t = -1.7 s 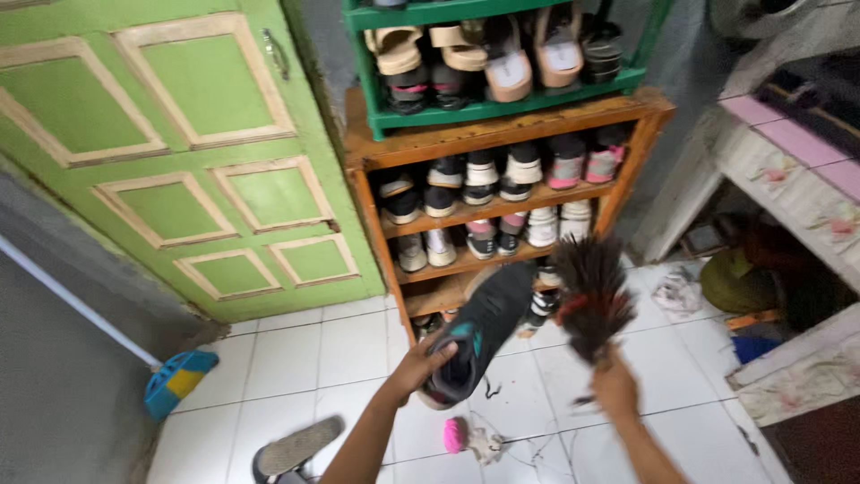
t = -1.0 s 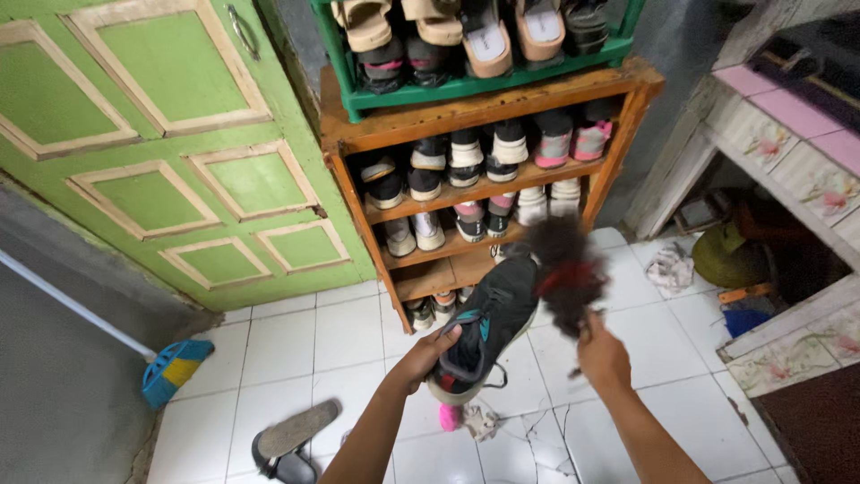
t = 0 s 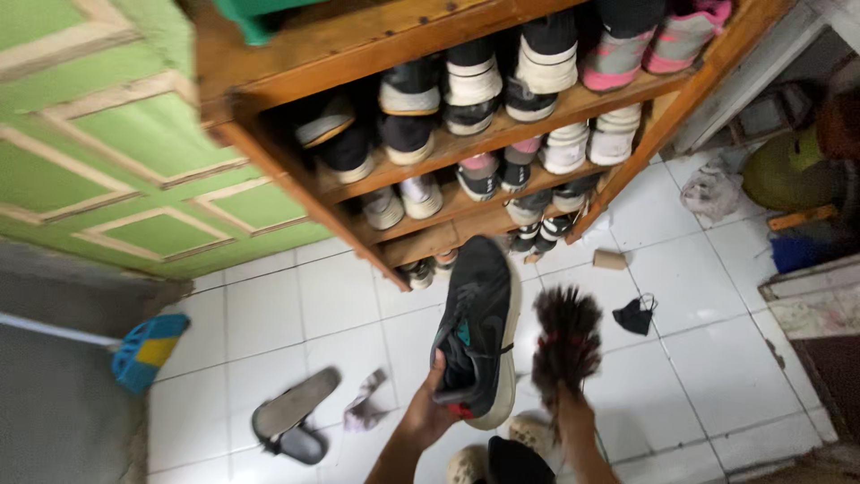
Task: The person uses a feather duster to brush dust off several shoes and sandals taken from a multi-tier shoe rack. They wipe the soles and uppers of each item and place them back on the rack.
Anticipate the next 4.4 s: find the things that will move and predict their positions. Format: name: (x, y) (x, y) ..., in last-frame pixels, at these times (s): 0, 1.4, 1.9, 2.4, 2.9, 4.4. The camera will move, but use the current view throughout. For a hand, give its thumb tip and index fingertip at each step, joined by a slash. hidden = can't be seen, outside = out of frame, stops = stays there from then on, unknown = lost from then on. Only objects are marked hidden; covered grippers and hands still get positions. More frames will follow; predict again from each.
brown and red feather duster: (566, 347) (525, 274) (390, 352) (282, 435) (294, 423) (372, 330)
dark gray sneaker with red heel tab: (477, 333) (495, 208) stops
dark gray sneaker with red heel tab: hidden outside outside outside (259, 467) (342, 399)
left hand: (436, 351)/(469, 353) (487, 239)/(479, 235) (354, 375)/(360, 367) (297, 466)/(280, 483) (280, 471)/(279, 473) (316, 426)/(305, 400)
right hand: (561, 381)/(555, 383) (526, 315)/(522, 316) (401, 387)/(409, 382) (296, 460)/(307, 453) (298, 446)/(312, 441) (418, 373)/(420, 353)

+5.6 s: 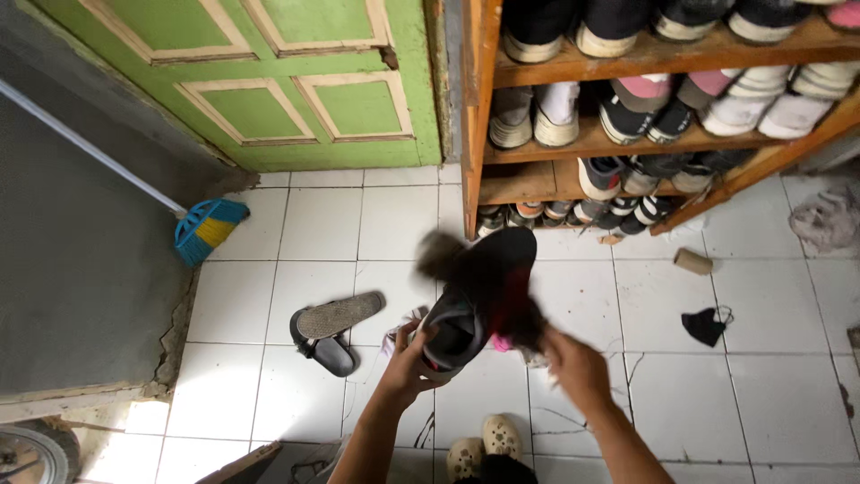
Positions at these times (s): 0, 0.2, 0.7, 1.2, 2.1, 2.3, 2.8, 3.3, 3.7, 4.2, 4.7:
brown and red feather duster: (500, 296) (608, 254) (596, 282) (595, 250) (510, 286) (454, 289) (374, 285) (379, 276) (478, 249) (471, 257) (454, 284)
dark gray sneaker with red heel tab: (470, 307) (487, 308) (553, 228) (574, 174) (540, 166) stops
black slide sandal: (340, 315) (340, 315) (340, 315) (340, 315) (340, 315) (340, 315) (340, 315) (352, 288) (421, 251) (373, 250) (363, 250)
black slide sandal: (325, 351) (325, 351) (325, 351) (325, 351) (325, 351) (325, 351) (336, 343) (352, 318) (409, 266) (430, 281) (430, 281)
left hand: (426, 331)/(421, 325) (438, 333)/(441, 333) (523, 260)/(514, 269) (554, 180)/(544, 190) (465, 275)/(462, 277) (418, 302)/(417, 305) (372, 344)/(342, 358) (380, 322)/(342, 322) (406, 278)/(414, 280) (373, 260)/(371, 260) (353, 259)/(349, 254)
right hand: (552, 339)/(552, 328) (595, 301)/(591, 304) (616, 307)/(615, 314) (624, 258)/(619, 266) (516, 296)/(528, 303) (452, 311)/(473, 314) (377, 322)/(386, 297) (386, 304)/(391, 282) (438, 285)/(443, 296) (458, 283)/(467, 294) (471, 310)/(479, 316)

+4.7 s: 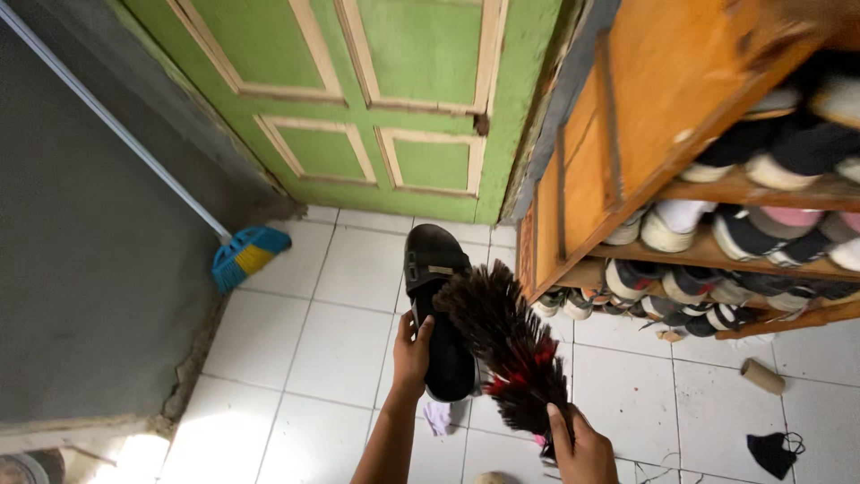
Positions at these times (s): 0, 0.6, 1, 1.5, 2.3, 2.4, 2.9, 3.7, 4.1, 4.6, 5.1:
brown and red feather duster: (517, 356) (491, 341) (530, 398) (700, 450) (621, 379) (621, 379) (621, 379) (572, 365) (631, 360) (607, 365) (588, 354)
black slide sandal: (438, 309) (479, 391) (494, 380) (597, 388) (605, 268) (596, 260) (581, 254) stops
black slide sandal: (469, 332) (469, 332) (469, 332) (469, 332) (469, 332) (469, 332) (465, 340) (562, 347) (585, 356) (576, 337) (597, 278)
left hand: (428, 318)/(420, 309) (462, 370)/(460, 349) (479, 380)/(473, 360) (581, 386)/(567, 372) (583, 298)/(580, 289) (580, 299)/(578, 290) (508, 355)/(481, 330) (547, 383)/(540, 341) (563, 384)/(575, 342) (568, 376)/(569, 345) (605, 298)/(590, 273)
right hand: (556, 407)/(559, 411) (568, 392)/(575, 427) outside outside (614, 283)/(606, 288) (611, 271)/(601, 280) (571, 341)/(583, 351) (597, 390)/(598, 371) (636, 378)/(639, 365) (615, 383)/(619, 372) (594, 370)/(597, 364)

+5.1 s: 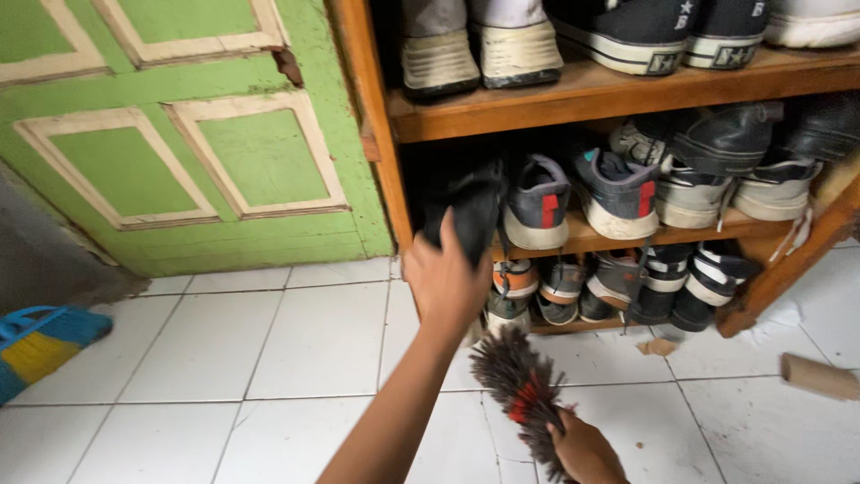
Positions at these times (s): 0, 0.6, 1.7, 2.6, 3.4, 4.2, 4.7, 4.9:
brown and red feather duster: (527, 393) (589, 443) stops
dark gray sneaker with red heel tab: (536, 202) (537, 185) (533, 283) stops
black slide sandal: (464, 222) (455, 285) stops
bright pink sock: hidden hidden outside (807, 426) outside hidden hidden hidden
lavender and gray sock: hidden hidden outside (778, 405) outside hidden hidden hidden
off-white sock: outside outside outside (740, 371) (832, 163) hidden hidden hidden
left hand: (488, 253)/(445, 209) (563, 225)/(534, 161) (425, 465)/(418, 448) (694, 383)/(694, 378) (800, 254)/(667, 228) unknown
right hand: (553, 425)/(560, 416) (593, 309)/(631, 278) outside/(538, 459) (802, 418)/(773, 403) outside unknown

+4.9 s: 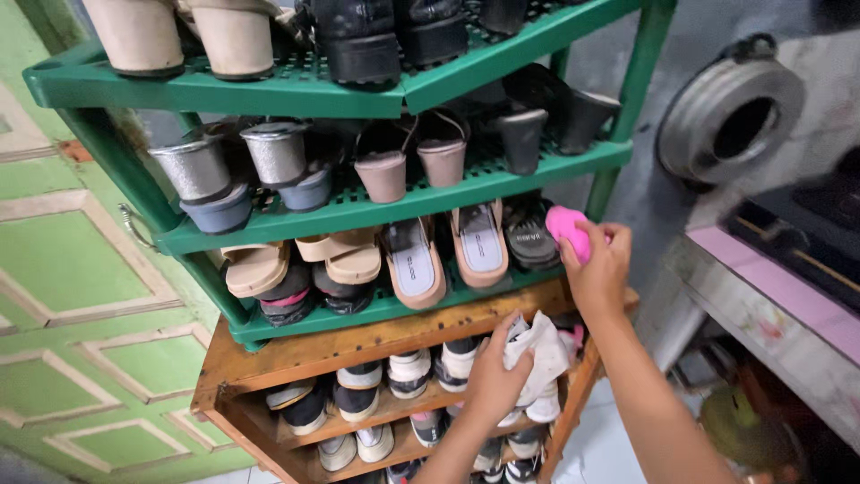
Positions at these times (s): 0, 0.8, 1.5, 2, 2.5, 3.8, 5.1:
bright pink sock: (568, 233) (613, 261) (478, 444) (487, 433) (494, 405) hidden hidden
off-white sock: (536, 352) (568, 322) (449, 430) (457, 432) hidden (454, 439) hidden
left hand: (529, 354)/(513, 308) (557, 335)/(529, 274) (460, 451)/(444, 401) (460, 442)/(456, 404) (465, 445)/(467, 408) (446, 434)/(425, 410) (365, 439)/(372, 430)
right hand: (566, 246)/(582, 225) (630, 271)/(634, 255) (480, 436)/(487, 387) (486, 420)/(480, 408) (493, 397)/(512, 397) (459, 399)/(473, 384) (389, 412)/(396, 405)

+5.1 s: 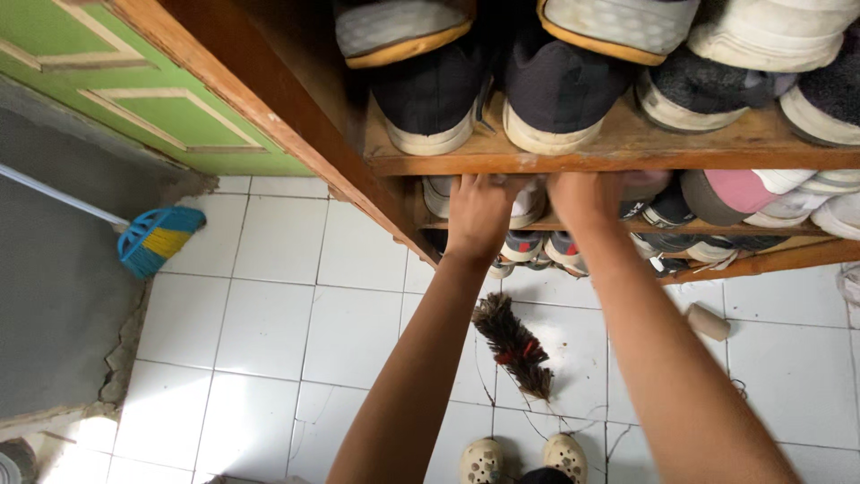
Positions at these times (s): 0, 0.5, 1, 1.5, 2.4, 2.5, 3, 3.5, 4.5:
brown and red feather duster: (513, 350) (513, 350) (513, 350) (513, 344) (701, 361) (719, 364) outside outside outside
left hand: (503, 194)/(515, 181) (572, 242)/(548, 186) (633, 250)/(620, 200) (539, 342)/(531, 333) (619, 336)/(626, 335) (630, 345)/(637, 343) (727, 312)/(746, 296) unknown
right hand: (546, 157)/(561, 147) (595, 222)/(636, 181) (701, 249)/(778, 207) (554, 385)/(577, 347) (698, 384)/(700, 379) (718, 383)/(715, 376) outside unknown

